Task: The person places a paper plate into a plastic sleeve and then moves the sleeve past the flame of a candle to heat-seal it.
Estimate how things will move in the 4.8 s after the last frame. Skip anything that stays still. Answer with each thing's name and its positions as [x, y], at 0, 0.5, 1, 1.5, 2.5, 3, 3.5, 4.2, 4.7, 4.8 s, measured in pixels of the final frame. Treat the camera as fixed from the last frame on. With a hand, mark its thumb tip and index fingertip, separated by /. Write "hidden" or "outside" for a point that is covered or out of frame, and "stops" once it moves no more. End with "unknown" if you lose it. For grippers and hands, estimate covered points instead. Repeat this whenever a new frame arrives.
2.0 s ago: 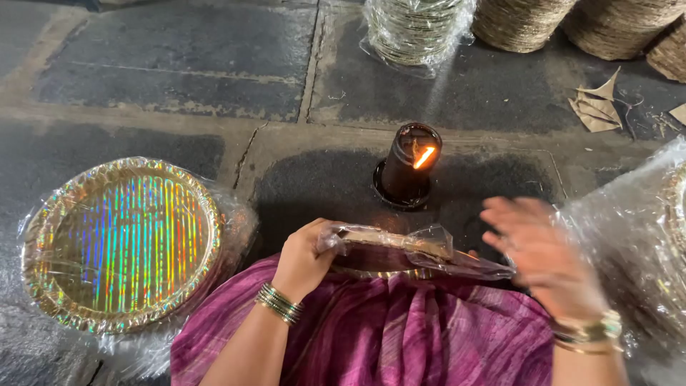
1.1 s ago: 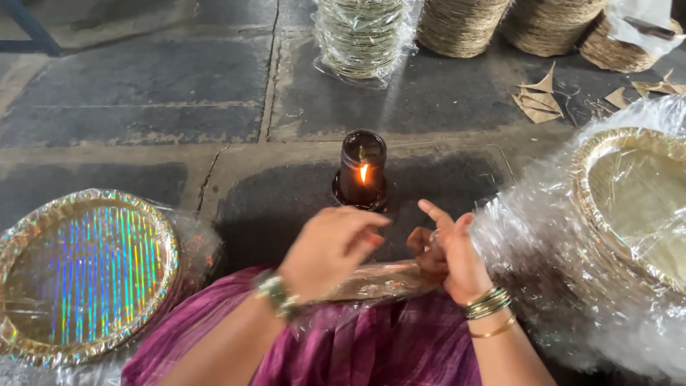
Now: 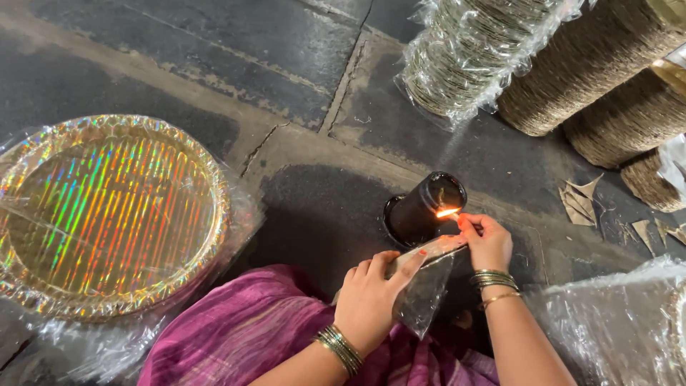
gold paper plate in plastic sleeve: [409, 268] [420, 352] [402, 329] [415, 266] [231, 179] [132, 216] [128, 209] stops
gold paper plate in plastic sleeve: [681, 338] [681, 338] [681, 338] [681, 338] hidden hidden outside [438, 331] [402, 304] [400, 304]
left hand: [399, 290]/[421, 249] outside [434, 328]/[422, 324] [384, 277]/[391, 249] [136, 274]/[63, 236] [164, 289]/[162, 257] unknown
right hand: [463, 222]/[462, 217] outside/[486, 355] [458, 339]/[460, 330] [466, 224]/[471, 227] unknown

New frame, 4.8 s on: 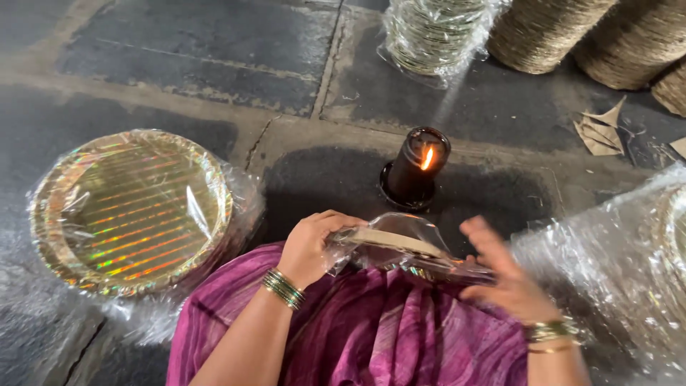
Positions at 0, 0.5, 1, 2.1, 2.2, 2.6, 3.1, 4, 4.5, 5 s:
gold paper plate in plastic sleeve: [394, 249] [421, 260] [398, 270] [389, 254] [394, 267] [397, 285] [398, 222] [416, 289] [202, 160] [126, 193]
gold paper plate in plastic sleeve: [679, 236] [679, 236] [679, 236] [679, 236] [679, 236] [679, 236] [679, 236] [679, 236] outside outside
left hand: [353, 243]/[362, 222] [334, 236]/[340, 245] [479, 244]/[477, 241] [409, 303]/[419, 287] [413, 338]/[415, 328] [415, 364]/[412, 361] [375, 252]/[367, 223] [419, 352]/[450, 347] [128, 247]/[38, 221] [215, 241]/[198, 212]
right hand: [484, 277]/[488, 219] [556, 239]/[539, 246] [524, 249]/[485, 216] [476, 216]/[475, 208] [490, 250]/[481, 240] [461, 367]/[439, 306] [442, 169]/[445, 169] [509, 334]/[480, 296] unknown

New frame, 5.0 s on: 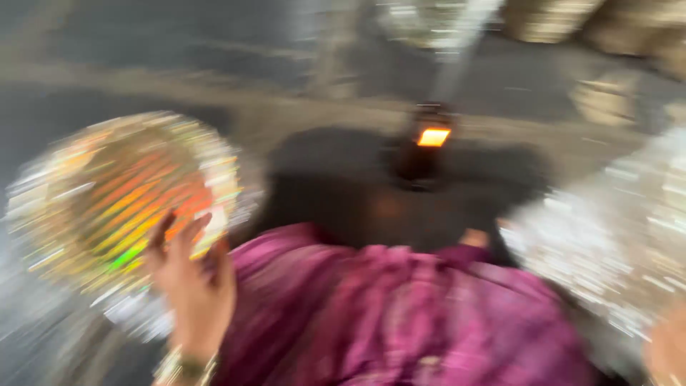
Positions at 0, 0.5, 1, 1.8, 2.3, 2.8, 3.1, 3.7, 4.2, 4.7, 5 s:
gold paper plate in plastic sleeve: [126, 202] [128, 225] stops
gold paper plate in plastic sleeve: outside outside [460, 309] [416, 241] [435, 253] [431, 272] [453, 252] [413, 211] [420, 259] [446, 292] [394, 256]
left hand: [222, 245]/[201, 217] [411, 258]/[421, 247] [398, 255]/[401, 239] [362, 243]/[371, 220] [340, 220]/[340, 226] [521, 239]/[517, 235] [480, 207]/[462, 216] [402, 261]/[399, 207] [428, 308]/[441, 290] [458, 381]/[454, 376] [419, 244]/[419, 240]
right hand: [636, 256]/[646, 231] outside [544, 298]/[577, 258] [477, 262]/[468, 231] [593, 217]/[574, 246] [575, 236]/[528, 203] [501, 223]/[498, 215] [447, 153]/[449, 149] [501, 226]/[492, 216] [498, 352]/[495, 307] [469, 228]/[470, 228]

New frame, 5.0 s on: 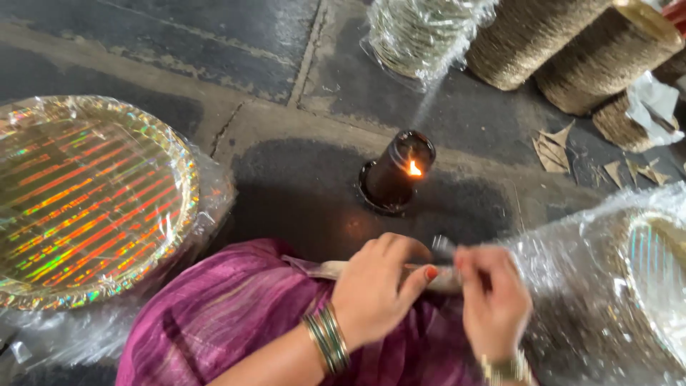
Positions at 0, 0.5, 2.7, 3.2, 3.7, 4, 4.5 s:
gold paper plate in plastic sleeve: [391, 277] [392, 222] [108, 192] [56, 195] [103, 199] stops
gold paper plate in plastic sleeve: [660, 281] [660, 281] [660, 281] [660, 281] [660, 281] [658, 279] [682, 286]
left hand: [422, 268]/[420, 264] [358, 238]/[365, 215] [167, 171]/[143, 138] [140, 177]/[124, 161] [267, 245]/[271, 237] [374, 246]/[384, 243] [358, 258]/[365, 257]
right hand: [465, 258]/[465, 258] [430, 174]/[434, 174] unknown

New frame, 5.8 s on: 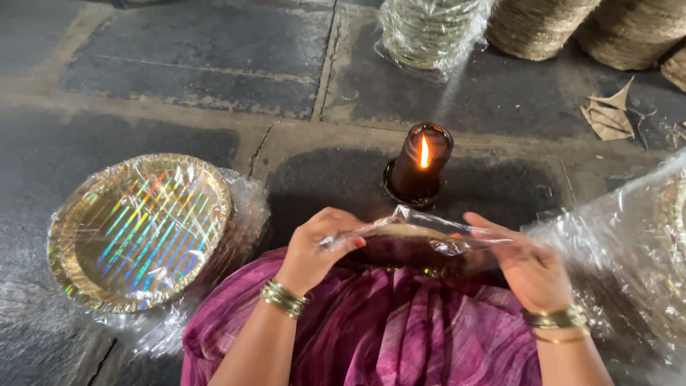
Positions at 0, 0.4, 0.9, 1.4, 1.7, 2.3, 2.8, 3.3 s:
gold paper plate in plastic sleeve: [413, 242] [444, 271] [437, 282] [408, 237] [380, 218] [390, 296] [388, 284] [383, 207]
left hand: [353, 242]/[360, 230] [360, 243]/[359, 257] [495, 240]/[483, 243] [394, 301]/[381, 232] [363, 248]/[372, 207] [403, 384]/[427, 373] [433, 300]/[417, 300] [372, 226]/[370, 217]
right hand: [500, 256]/[478, 237] [581, 234]/[558, 244] [522, 250]/[503, 216] [456, 184]/[457, 180] [436, 168]/[440, 168] [502, 305]/[473, 285] [447, 323]/[461, 280] [433, 158]/[439, 158]

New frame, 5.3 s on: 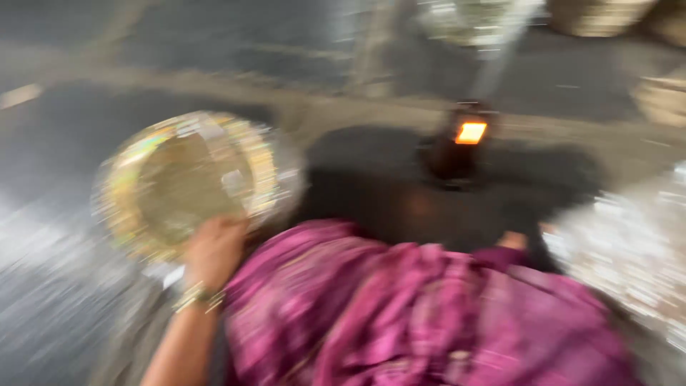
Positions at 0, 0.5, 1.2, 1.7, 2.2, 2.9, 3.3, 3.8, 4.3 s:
gold paper plate in plastic sleeve: [191, 187] [178, 198] stops
gold paper plate in plastic sleeve: hidden [678, 243] [435, 214] [439, 221] [470, 256] [459, 225] [426, 196] [428, 252] [445, 269]
left hand: [246, 232]/[241, 227] [396, 228]/[414, 220] [374, 215]/[390, 192] [370, 205]/[366, 202] [467, 219]/[472, 210] [436, 233]/[427, 214] [410, 248]/[402, 191] [442, 300]/[446, 288] [468, 323]/[467, 317]
right hand: outside/[684, 261] outside/[684, 282] [540, 241]/[522, 227] [569, 223]/[542, 208] [598, 210]/[530, 189] [510, 190]/[509, 185] [467, 152]/[472, 151] [528, 250]/[504, 238] [491, 339]/[513, 285]

